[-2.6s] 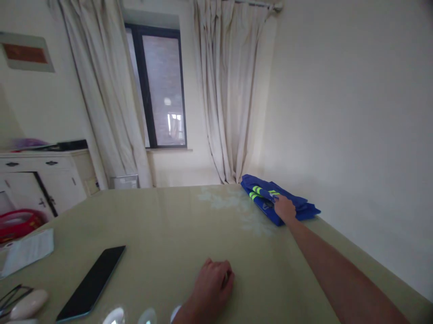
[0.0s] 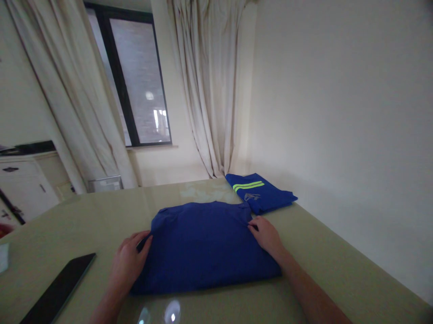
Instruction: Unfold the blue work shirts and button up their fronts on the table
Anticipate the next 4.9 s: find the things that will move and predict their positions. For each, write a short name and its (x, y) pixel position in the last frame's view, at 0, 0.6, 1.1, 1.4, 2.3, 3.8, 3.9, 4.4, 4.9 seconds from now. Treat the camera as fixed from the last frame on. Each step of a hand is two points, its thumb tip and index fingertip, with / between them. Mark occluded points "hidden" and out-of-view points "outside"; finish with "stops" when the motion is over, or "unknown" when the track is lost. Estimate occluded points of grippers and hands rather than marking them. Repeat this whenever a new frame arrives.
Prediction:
blue work shirt with reflective stripes: (202, 245) (200, 254) (197, 253) (201, 252) (211, 237) (197, 243) (198, 245) (200, 249) (207, 248)
left hand: (151, 236)/(151, 234) (149, 237)/(154, 239) (144, 233)/(144, 228) (144, 247)/(155, 232) (191, 251)/(191, 242) (181, 297)/(191, 305) (191, 315)/outside (203, 315)/(210, 293) (203, 313)/(192, 320)
right hand: (249, 225)/(247, 225) (249, 218)/(247, 214) (249, 217)/(247, 215) (250, 214)/(248, 213) (249, 215)/(246, 210) (201, 231)/(207, 228) (209, 240)/(207, 230) (264, 260)/(258, 260) (303, 267)/(297, 272)

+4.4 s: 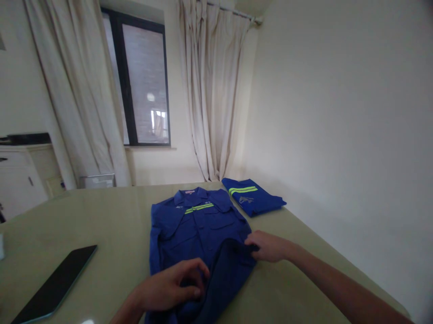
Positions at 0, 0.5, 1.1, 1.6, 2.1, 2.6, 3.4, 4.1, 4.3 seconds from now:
blue work shirt with reflective stripes: (200, 243) (206, 243) (198, 237) (197, 231) stops
left hand: (205, 295)/(209, 280) (203, 296)/(192, 304) (179, 253)/(177, 241) (166, 222)/(166, 224) (167, 231)/(164, 220) (185, 240)/(184, 227) (193, 252)/(193, 259) (201, 250)/(199, 264) (200, 248)/(197, 261)
right hand: (256, 255)/(250, 256) (288, 261)/(284, 265) (196, 268)/(199, 241) (219, 208)/(217, 202) (241, 191)/(241, 188) (203, 254)/(202, 237) (192, 299)/(202, 268) (200, 261)/(205, 267) (200, 260)/(205, 266)

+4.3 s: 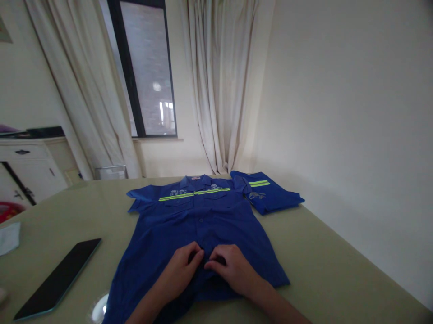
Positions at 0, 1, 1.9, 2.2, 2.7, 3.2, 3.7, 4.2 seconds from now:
left hand: (204, 248)/(202, 261) (206, 259)/(215, 252) (213, 257)/(212, 256) (209, 254)/(211, 258) (209, 252)/(213, 255) (208, 261)/(211, 262) (209, 258)/(214, 258) (207, 259)/(213, 257)
right hand: (204, 262)/(210, 268) (215, 256)/(215, 258) (215, 251)/(214, 253) (214, 256)/(213, 255) (218, 255)/(214, 253) (217, 258)/(216, 259) stops

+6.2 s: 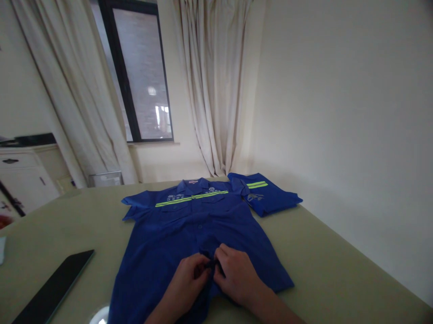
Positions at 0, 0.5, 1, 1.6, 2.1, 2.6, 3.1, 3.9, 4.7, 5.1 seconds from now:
left hand: (208, 270)/(213, 272) (201, 268)/(209, 272) (204, 268)/(210, 273) (204, 270)/(209, 273) (202, 268)/(209, 268) (204, 260)/(205, 261) (205, 263)/(213, 258) (207, 249)/(206, 264) (209, 254)/(209, 256) (208, 258)/(204, 261)
right hand: (219, 266)/(216, 265) (217, 270)/(213, 269) (217, 264)/(214, 263) (215, 267)/(213, 268) (211, 265)/(210, 267) (213, 261)/(213, 264) (212, 260)/(216, 258) (215, 262)/(207, 262) stops

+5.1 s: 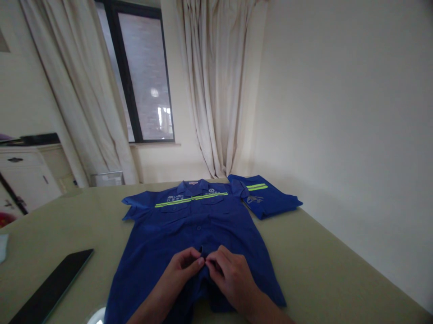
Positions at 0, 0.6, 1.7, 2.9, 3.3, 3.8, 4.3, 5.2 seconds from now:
blue work shirt with reflective stripes: (198, 232) (197, 232) (197, 233) (197, 233) (197, 233) (196, 233) (198, 236) (200, 244)
left hand: (206, 259)/(202, 263) (205, 263)/(200, 263) (208, 269)/(200, 269) (195, 258)/(204, 256) (201, 261)/(204, 261) (187, 258)/(199, 252) (207, 281)/(209, 267) (206, 273)/(207, 281)
right hand: (210, 262)/(207, 264) (210, 264)/(208, 266) (209, 269)/(201, 258) (211, 259)/(207, 262) (213, 257)/(208, 258) (210, 260)/(202, 248) (232, 228)/(230, 232) (215, 276)/(209, 275)

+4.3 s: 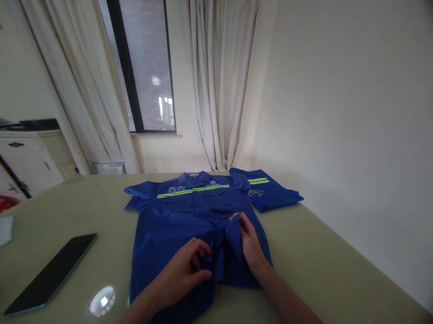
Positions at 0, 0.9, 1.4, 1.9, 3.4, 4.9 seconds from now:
blue work shirt with reflective stripes: (200, 225) (201, 233) (200, 233) (200, 233) (196, 236) (197, 237)
left hand: (208, 267)/(210, 254) (207, 260)/(208, 267) (208, 259)/(209, 256) (207, 257)/(206, 261) (207, 254)/(209, 256) (206, 253)/(212, 262)
right hand: (234, 218)/(232, 223) (215, 263)/(210, 262) (210, 249)/(212, 248) (213, 255)/(211, 249) (211, 257)/(211, 257) (217, 256)/(215, 254)

